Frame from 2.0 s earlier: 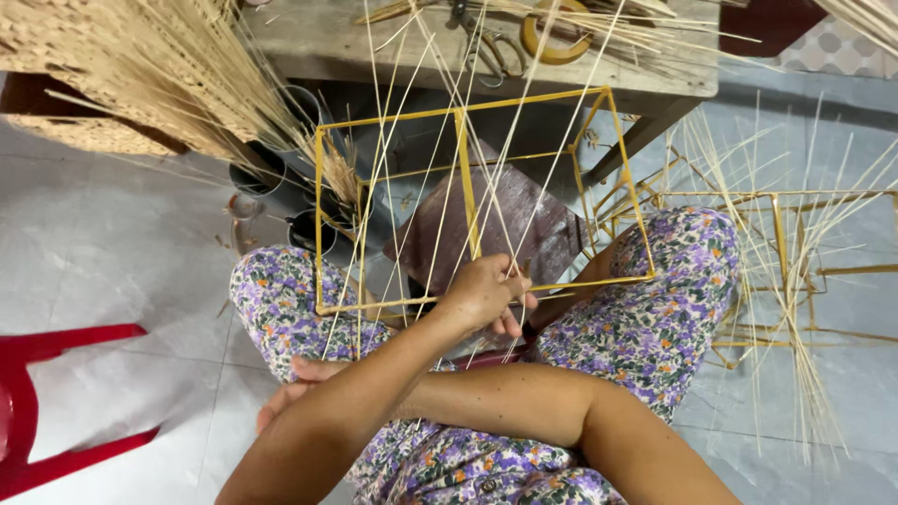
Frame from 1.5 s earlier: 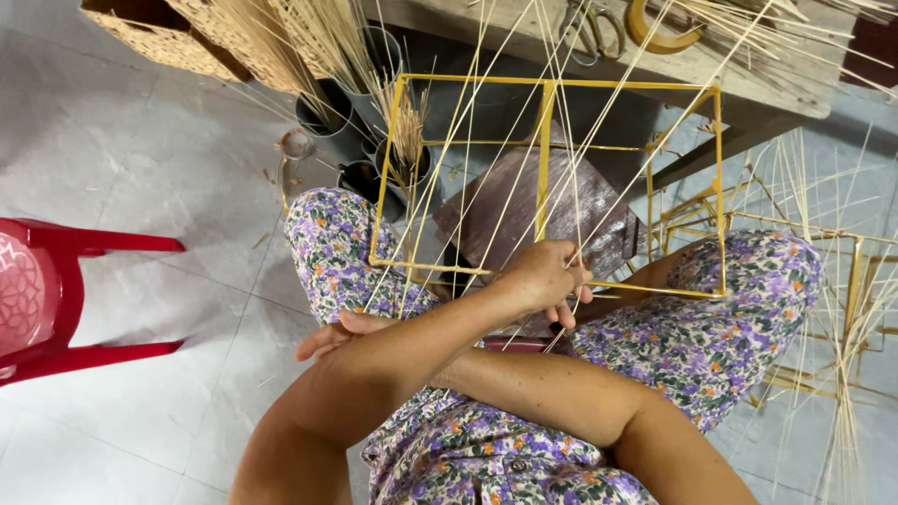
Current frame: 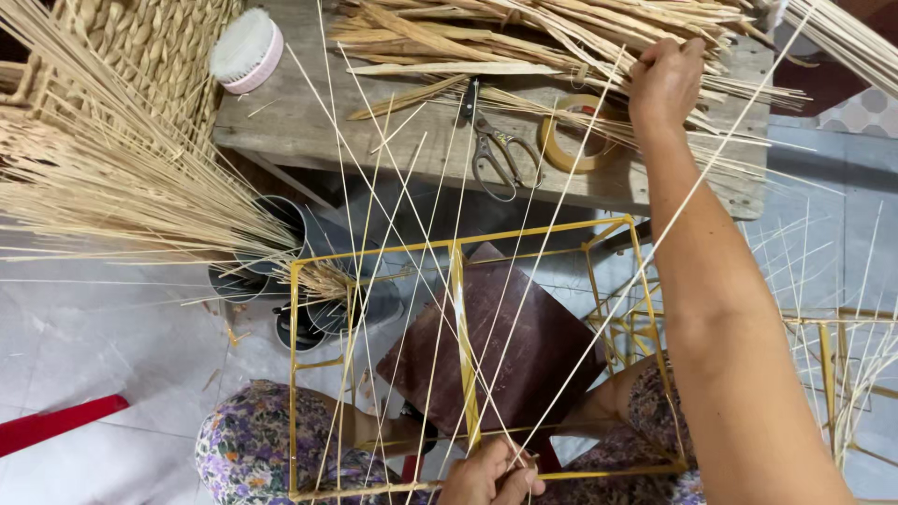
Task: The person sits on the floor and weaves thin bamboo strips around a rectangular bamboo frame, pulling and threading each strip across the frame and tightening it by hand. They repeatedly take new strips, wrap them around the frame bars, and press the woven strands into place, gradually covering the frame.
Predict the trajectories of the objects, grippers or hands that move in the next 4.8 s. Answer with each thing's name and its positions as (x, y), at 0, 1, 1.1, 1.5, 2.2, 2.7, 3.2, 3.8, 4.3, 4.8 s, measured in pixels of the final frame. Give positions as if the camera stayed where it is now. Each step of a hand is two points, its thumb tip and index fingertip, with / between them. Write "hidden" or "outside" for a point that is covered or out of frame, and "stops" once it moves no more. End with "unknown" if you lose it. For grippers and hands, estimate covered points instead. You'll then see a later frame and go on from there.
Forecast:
yellow rectangular box frame: (474, 358) (474, 363) (474, 362) (475, 361) (478, 365) (476, 369) (478, 378) stops
wide flat dried fiber strip: hidden hidden hidden (627, 34) (814, 463) (748, 502) outside (726, 502) outside (714, 421)
left hand: (529, 469)/(526, 471) (529, 469)/(528, 470) (529, 468)/(528, 471) (531, 471)/(529, 475) (532, 472)/(532, 466) (541, 483)/(537, 467) (534, 493)/(537, 468) (539, 478)/(534, 471) (541, 475)/(534, 477) (532, 476)/(535, 450)
right hand: (644, 51)/(647, 42) (641, 69)/(637, 55) (636, 67)/(634, 52) (666, 45)/(669, 40) (801, 452)/(806, 447) (714, 485)/(717, 479) (683, 485)/(687, 485) outside (563, 491)/(569, 468) (598, 496)/(574, 486)

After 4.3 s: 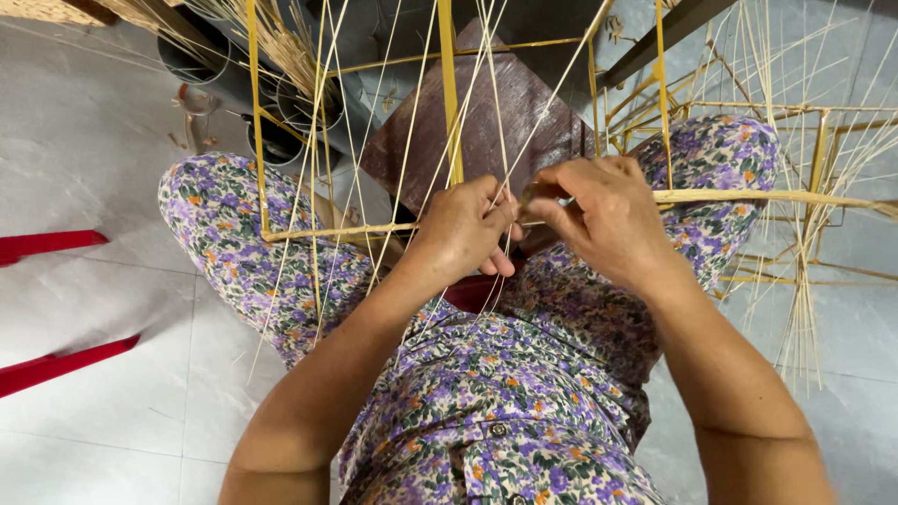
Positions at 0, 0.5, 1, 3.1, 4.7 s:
wide flat dried fiber strip: (702, 196) (702, 89) (575, 79) (548, 81) (534, 98)
left hand: (516, 207)/(509, 216) (507, 208)/(511, 186) (524, 201)/(509, 197) (529, 206)/(524, 217) (525, 192)/(517, 197)
right hand: (537, 210)/(544, 187) (572, 184)/(548, 173) (570, 227)/(572, 227) outside unknown

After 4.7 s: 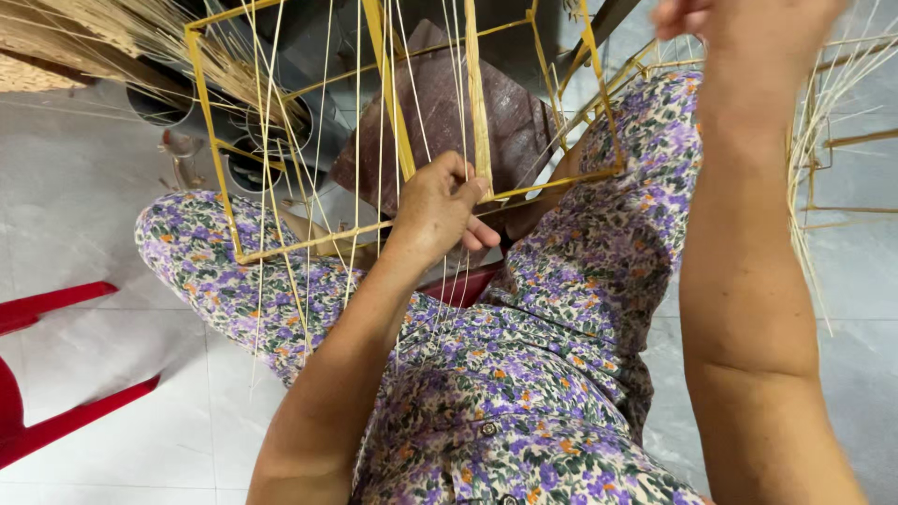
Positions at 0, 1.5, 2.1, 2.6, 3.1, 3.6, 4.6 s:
wide flat dried fiber strip: (476, 87) (477, 97) (466, 82) (482, 110) (590, 199) (518, 67) (539, 132)
thin bamboo stick: hidden (497, 182) (494, 210) (489, 189) (479, 154) (471, 147) (479, 151)
left hand: (484, 179)/(478, 184) (482, 184)/(473, 159) (484, 186)/(500, 184) (493, 179)/(497, 187) (507, 209)/(494, 188) (506, 183)/(492, 185) (494, 182)/(501, 177)

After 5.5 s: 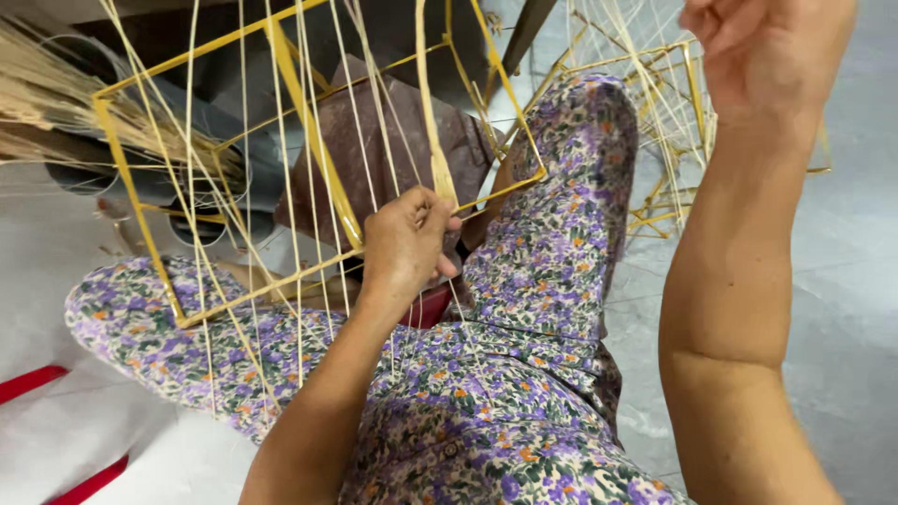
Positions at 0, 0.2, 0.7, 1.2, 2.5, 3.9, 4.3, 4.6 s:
wide flat dried fiber strip: (427, 101) (425, 101) (420, 82) (420, 86) (423, 112) (411, 133) (404, 130) (403, 128)
thin bamboo stick: hidden hidden hidden (679, 199) (603, 76) (457, 222) stops
left hand: (448, 204)/(452, 217) (446, 203)/(447, 221) (443, 205)/(442, 218) (443, 206)/(444, 217) (440, 196)/(437, 205) (438, 201)/(422, 190) (437, 202)/(434, 177) (438, 201)/(452, 192)
right hand: outside (730, 99)/(723, 102) (664, 168)/(674, 173) (675, 169)/(668, 167) outside/(718, 16) (477, 255)/(482, 268) (477, 267)/(475, 280) (450, 214)/(439, 180)

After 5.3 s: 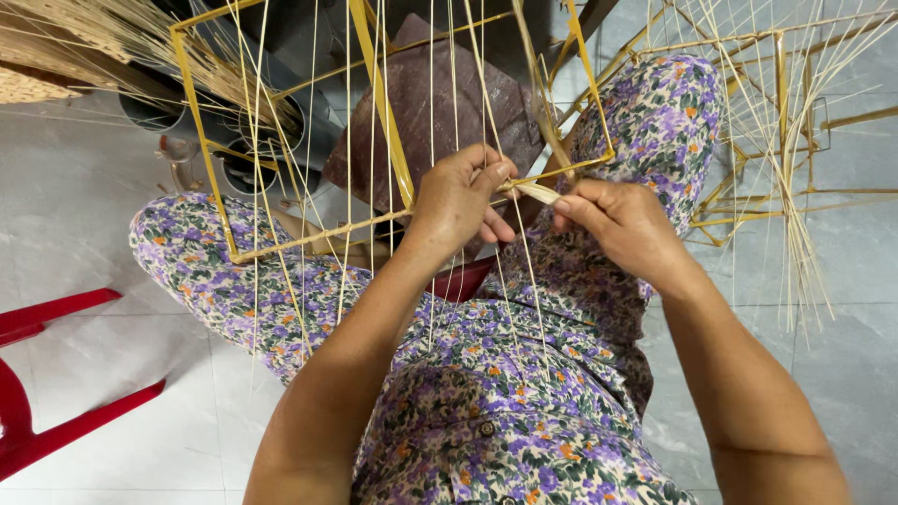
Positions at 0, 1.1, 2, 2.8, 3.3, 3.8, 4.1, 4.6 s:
wide flat dried fiber strip: (544, 112) (549, 85) (587, 17) (524, 69) stops
thin bamboo stick: (512, 189) (505, 167) (510, 136) (492, 140) stops
thin bamboo stick: hidden hidden hidden hidden (791, 167) (793, 163) (797, 167) (892, 140)
left hand: (506, 165)/(512, 173) (508, 167)/(513, 183) (534, 176)/(527, 183) (520, 171)/(516, 180) stops
right hand: (564, 203)/(562, 217) (539, 190)/(529, 179) outside (747, 178)/(756, 183) (790, 163)/(796, 159) (792, 158)/(796, 161) (805, 152)/(811, 155) outside

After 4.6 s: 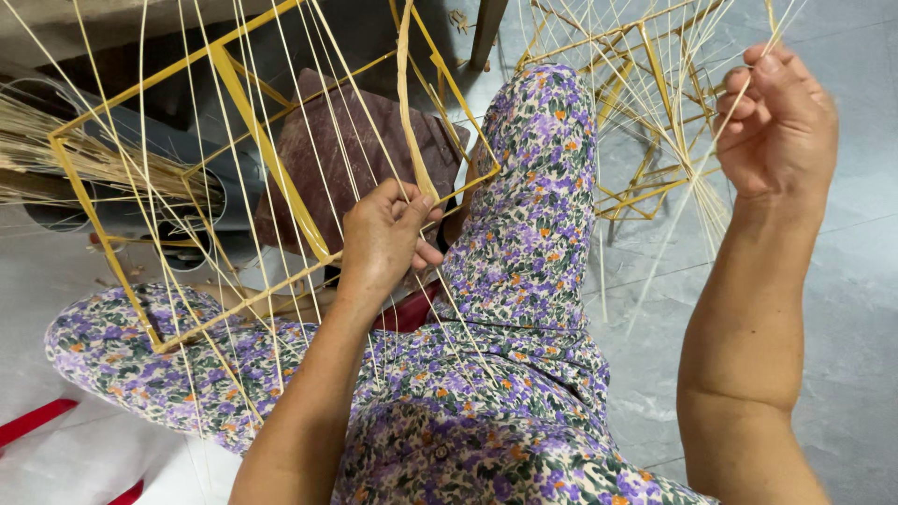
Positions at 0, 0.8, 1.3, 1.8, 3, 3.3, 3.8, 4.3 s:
yellow rectangular box frame: (281, 151) (287, 166) (286, 165) (284, 166) (290, 167) (289, 167) (290, 163) (289, 170)
wide flat dried fiber strip: (404, 105) (412, 124) (412, 124) (409, 115) (409, 120) (410, 120) (410, 121) (410, 134)
thin bamboo stick: (737, 101) (537, 161) (628, 86) (725, 82) (435, 137) (432, 160) (442, 184) (448, 203)
left hand: (427, 197)/(427, 202) (432, 196)/(431, 200) (430, 195)/(430, 201) (429, 196)/(430, 202) (431, 188)/(425, 191) (432, 188)/(424, 190) (429, 189)/(420, 188) (431, 193)/(417, 179)
right hand: (763, 59)/(757, 60) (541, 133)/(537, 122) (678, 58)/(665, 60) (759, 111)/(745, 86) (427, 124)/(418, 113) (451, 142)/(445, 127) (449, 229)/(451, 245) (467, 262)/(477, 282)

